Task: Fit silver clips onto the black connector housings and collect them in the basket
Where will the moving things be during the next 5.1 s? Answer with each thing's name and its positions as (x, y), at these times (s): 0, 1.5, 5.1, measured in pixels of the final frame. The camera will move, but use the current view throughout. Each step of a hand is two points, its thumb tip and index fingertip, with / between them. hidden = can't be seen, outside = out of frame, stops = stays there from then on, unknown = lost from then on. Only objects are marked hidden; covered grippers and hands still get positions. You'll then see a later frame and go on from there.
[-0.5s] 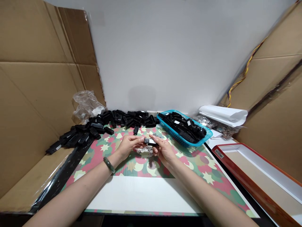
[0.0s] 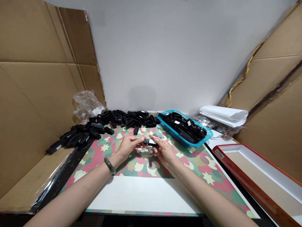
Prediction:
left hand: (145, 138)/(145, 143) (135, 132)/(135, 132) unknown
right hand: (153, 137)/(149, 136) (173, 122)/(172, 121) unknown

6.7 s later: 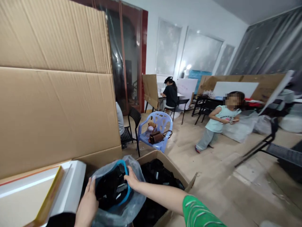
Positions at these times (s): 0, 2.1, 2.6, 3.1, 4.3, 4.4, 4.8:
large clear plastic bag: (122, 202) outside hidden hidden hidden hidden hidden
left hand: (90, 200)/(95, 176) outside unknown

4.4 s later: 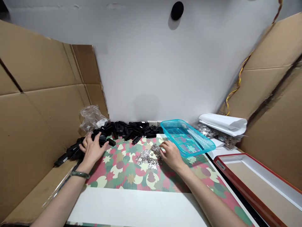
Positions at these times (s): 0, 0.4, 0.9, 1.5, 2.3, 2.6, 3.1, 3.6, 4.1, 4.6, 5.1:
bunch of black connector housings: (80, 148) (84, 147) (79, 145) (115, 141) (126, 143) (126, 143) (126, 141) (126, 140) stops
left hand: (107, 139)/(101, 133) (121, 148)/(118, 139) (86, 139)/(78, 138) (119, 139)/(114, 134) unknown
right hand: (160, 148)/(159, 150) (160, 149)/(158, 149) (160, 149)/(159, 150) (158, 149)/(156, 145) (158, 150)/(155, 147) (155, 152)/(154, 146) (154, 155)/(152, 152) (146, 159)/(147, 159) (147, 154)/(147, 157) (151, 154)/(151, 157) (148, 154)/(149, 158)

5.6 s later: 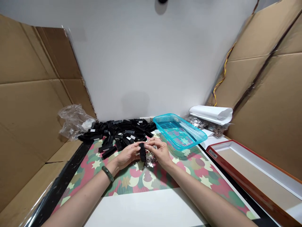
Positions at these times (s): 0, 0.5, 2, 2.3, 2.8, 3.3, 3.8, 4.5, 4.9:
black connector housing: (143, 153) (145, 158) (144, 154) (144, 152) (140, 150) (140, 150) (144, 146) (132, 146) (131, 147)
left hand: (143, 146)/(146, 143) (144, 152)/(148, 149) (139, 149)/(140, 144) (139, 148)/(141, 144) (135, 149)/(139, 146) (137, 147)/(136, 144) (142, 147)/(142, 145) (132, 149)/(137, 138) (134, 139)/(136, 140)
right hand: (145, 145)/(145, 147) (144, 146)/(144, 148) (140, 159)/(137, 149) (144, 152)/(138, 148) (143, 155)/(134, 152) (142, 154)/(136, 149) (144, 150)/(146, 138) (150, 150)/(148, 152) (151, 149)/(148, 150)

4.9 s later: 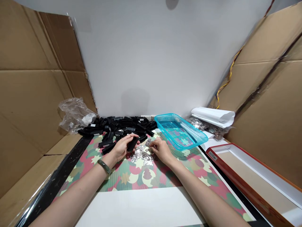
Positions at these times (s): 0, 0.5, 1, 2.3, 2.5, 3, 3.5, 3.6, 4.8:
black connector housing: (132, 144) (137, 144) (142, 145) (143, 146) (142, 146) (144, 146) (147, 145) stops
small silver clip: hidden (149, 148) (148, 142) (146, 145) (146, 146) (143, 148) hidden hidden hidden
left hand: (135, 137)/(137, 137) (137, 140)/(139, 134) (145, 148)/(144, 143) (141, 147)/(145, 142) (142, 147)/(144, 143) (143, 147)/(144, 144) (148, 149)/(147, 142) (144, 145)/(146, 141) (145, 146)/(145, 143)
right hand: (151, 147)/(148, 148) (151, 149)/(150, 151) (149, 140)/(150, 140) (146, 144)/(145, 146) (146, 145)/(145, 147) (143, 147)/(144, 149) (150, 139)/(148, 145) (150, 140)/(148, 146) (149, 142)/(150, 143)

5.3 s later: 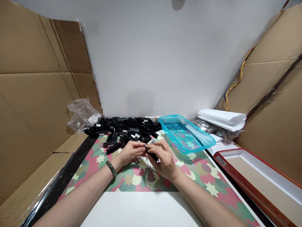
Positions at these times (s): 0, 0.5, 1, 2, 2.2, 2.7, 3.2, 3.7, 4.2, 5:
black connector housing: (152, 154) (153, 153) (153, 150) (151, 150) (152, 149) (151, 146) (152, 147) (163, 138) (192, 136) (192, 136)
left hand: (147, 150)/(148, 148) (148, 149)/(149, 149) (147, 149)/(147, 147) (144, 150)/(142, 143) (145, 148)/(142, 142) (147, 149)/(146, 138) (147, 149)/(147, 139) (144, 144)/(145, 136) (141, 143)/(144, 137) (139, 144)/(139, 136)
right hand: (149, 154)/(145, 153) (151, 153)/(145, 149) (149, 151)/(150, 143) (149, 152)/(147, 148) (148, 152)/(147, 145) (150, 149)/(151, 143) (151, 150)/(151, 145) (162, 139)/(162, 135) (162, 141)/(157, 139) (153, 148)/(150, 147)

